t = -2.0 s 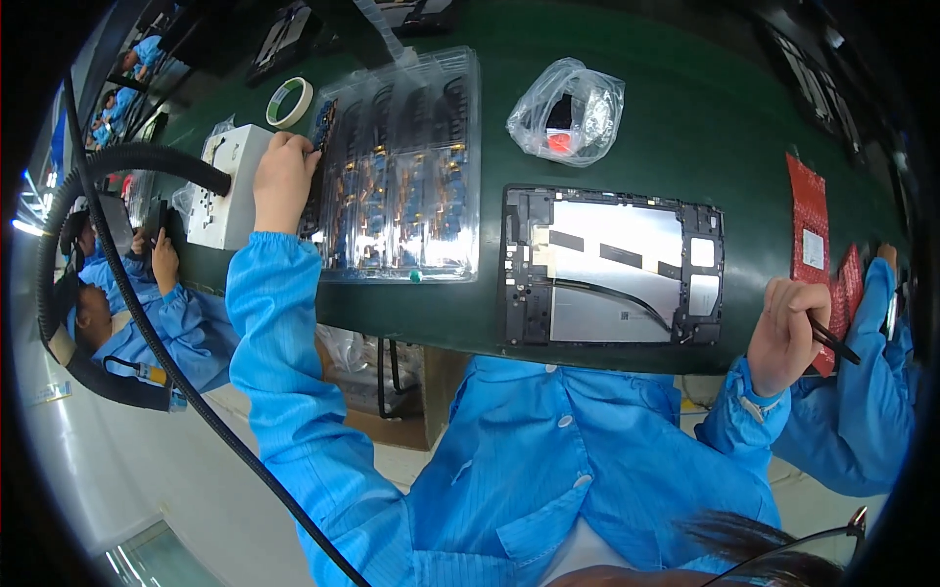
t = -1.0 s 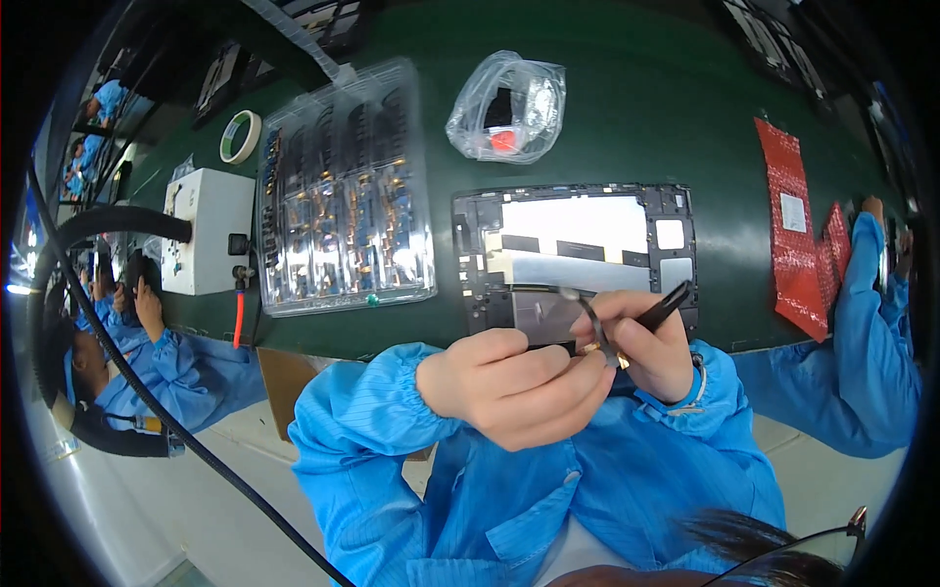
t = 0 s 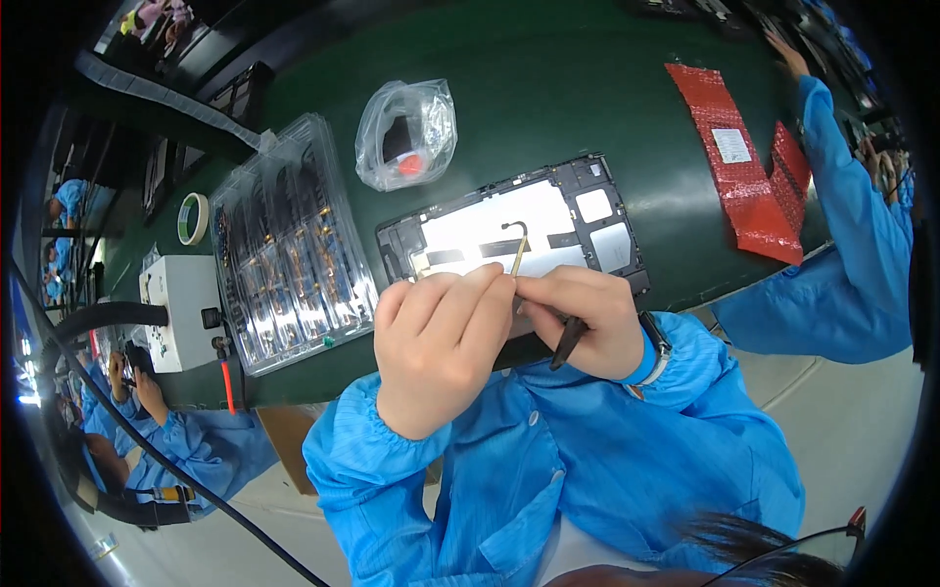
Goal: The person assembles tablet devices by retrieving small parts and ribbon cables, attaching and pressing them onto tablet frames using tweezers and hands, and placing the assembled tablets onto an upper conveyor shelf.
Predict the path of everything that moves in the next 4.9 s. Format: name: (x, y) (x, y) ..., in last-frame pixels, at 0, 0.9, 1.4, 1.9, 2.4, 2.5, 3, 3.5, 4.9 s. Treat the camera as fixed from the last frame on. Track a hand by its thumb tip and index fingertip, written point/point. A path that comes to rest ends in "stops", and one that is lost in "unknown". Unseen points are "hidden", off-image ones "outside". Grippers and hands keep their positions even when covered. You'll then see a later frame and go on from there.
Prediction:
black tweezers: (570, 338) (577, 316) (580, 338) (591, 329) (579, 400) (578, 408) (612, 367) (707, 240) (653, 170)
thin black ribbon cable: (520, 252) (490, 264) (478, 293) (492, 308) (469, 339) (472, 351) (519, 333) (622, 222) hidden
left hand: (491, 301)/(500, 280) (317, 441)/(312, 444) (432, 285)/(414, 268) (478, 314)/(472, 290) (457, 337)/(436, 325) (452, 351)/(435, 339) (320, 341)/(318, 333) (354, 360)/(348, 328) (481, 232)/(494, 168)
right hand: (535, 308)/(517, 283) (529, 317)/(511, 288) (524, 340)/(504, 315) (497, 325)/(486, 303) (485, 365)/(471, 344) (487, 374)/(469, 355) (529, 334)/(518, 326) (629, 219)/(622, 205) (626, 171)/(604, 145)

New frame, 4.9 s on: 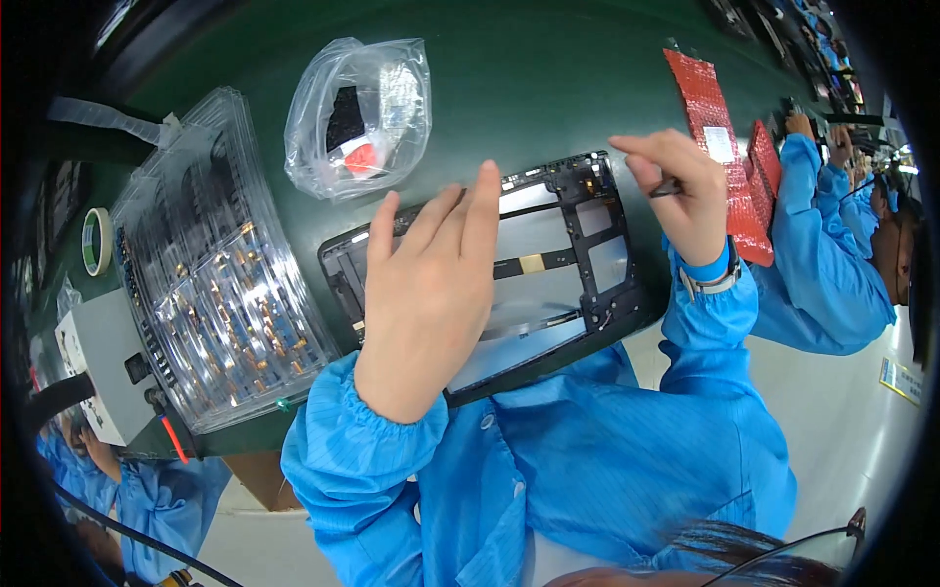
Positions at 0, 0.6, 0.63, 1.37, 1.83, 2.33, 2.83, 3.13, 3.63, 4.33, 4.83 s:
tablet frame with silver panel: (502, 274) (502, 274) (502, 274) (502, 274) (502, 274) (481, 296) (487, 293) (506, 309) (709, 366) (522, 383) (497, 324)
black tweezers: (665, 186) (635, 192) (632, 194) (600, 196) (618, 178) (534, 249) (518, 263) (508, 224) (519, 224) (535, 225) (643, 218)
thin black ribbon cable: hidden (595, 172) (594, 171) (584, 170) (585, 174) (492, 208) stops
left hand: (461, 251)/(485, 172) (457, 268)/(476, 219) (456, 268)/(474, 220) (487, 250)/(501, 225) (507, 246)/(510, 228) (507, 452)/(543, 417) (499, 402)/(517, 369) (522, 359)/(491, 307) (629, 358)/(702, 332) (581, 353)/(572, 318) (401, 422)/(377, 390)
right hand: (631, 180)/(613, 148) (604, 178)/(601, 157) (602, 179)/(600, 157) (596, 191)/(592, 157) (604, 179)/(602, 148) (543, 207)/(501, 183) (537, 230)/(492, 205) (537, 220)/(490, 194) (672, 187)/(670, 108) (562, 223)/(510, 181) (632, 221)/(626, 169)

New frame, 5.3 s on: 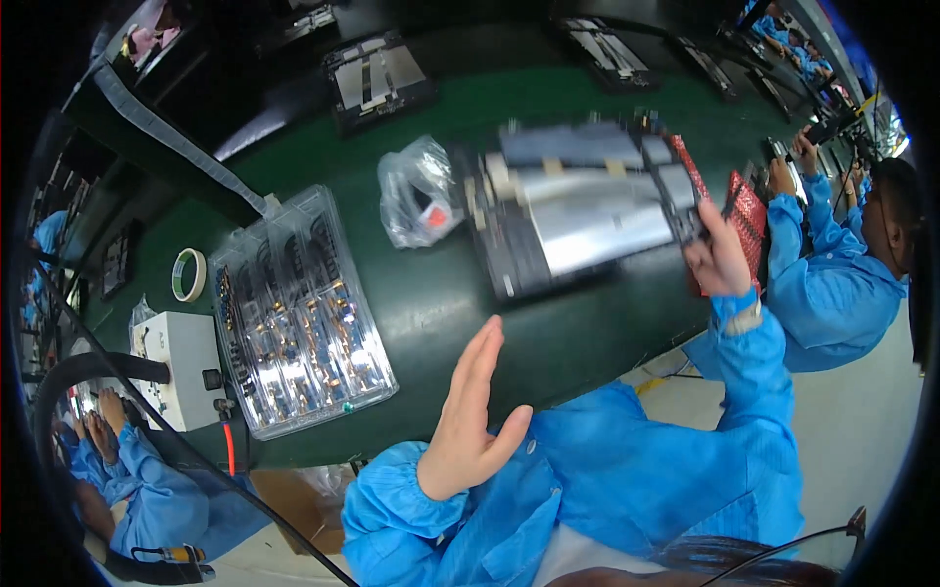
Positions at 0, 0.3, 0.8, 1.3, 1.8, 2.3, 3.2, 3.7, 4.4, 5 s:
tablet frame with silver panel: (580, 205) (558, 58) (507, 72) (459, 83) stops
tablet frame with silver panel: (605, 51) (605, 51) (605, 51) (592, 47) (586, 41) (519, 168) (514, 319) (507, 335) stops
black tweezers: (693, 235) (651, 69) hidden hidden hidden hidden hidden (629, 341) (694, 253) (446, 200)
clear plastic bag of small parts: (420, 192) (420, 192) (420, 192) (420, 192) (420, 192) (420, 192) (420, 192) (420, 192) (420, 192) (411, 231)
left hand: (522, 406)/(495, 331) (511, 423)/(518, 358) (487, 230)/(491, 187) (574, 356)/(592, 314) (581, 327)/(596, 316) (522, 211)/(493, 180) (504, 427)/(485, 384) (454, 430)/(416, 399) (425, 284)/(398, 248) (455, 272)/(434, 247)
right hand: (702, 203)/(689, 201) (621, 67)/(622, 69) (551, 73)/(561, 87) (600, 89)/(602, 81) (584, 53)/(590, 64) (626, 221)/(625, 230) (574, 357)/(559, 348) (619, 361)/(627, 296) (661, 240)/(603, 253) (425, 226)/(411, 215)

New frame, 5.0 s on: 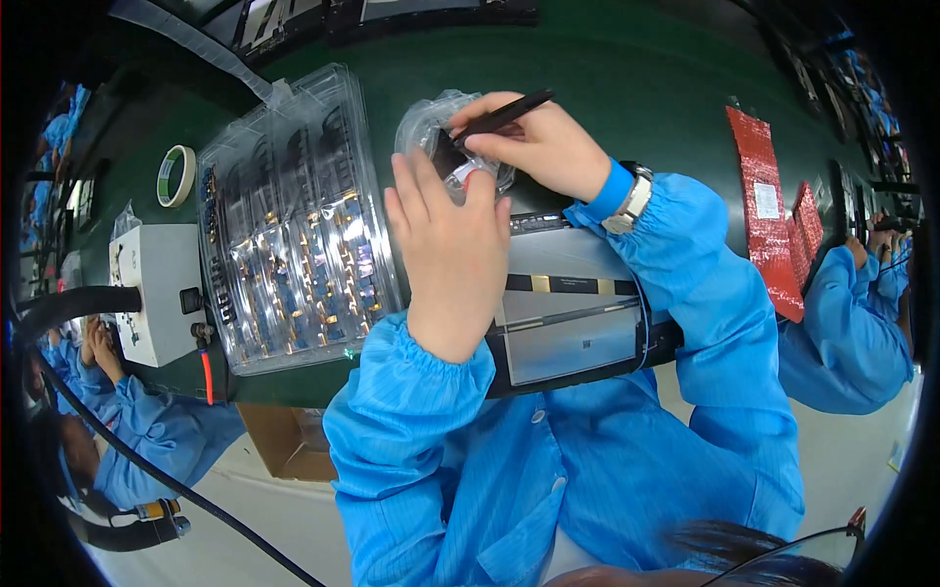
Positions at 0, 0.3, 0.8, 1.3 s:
black tweezers: (504, 114) (508, 118) (516, 106) (587, 442)
left hand: (497, 203)/(477, 168) (523, 211)/(495, 157) (525, 210)/(493, 149) (403, 287)/(474, 192)
right hand: (471, 141)/(455, 124) (478, 141)/(462, 119) (483, 131)/(466, 113) (558, 408)/(532, 404)

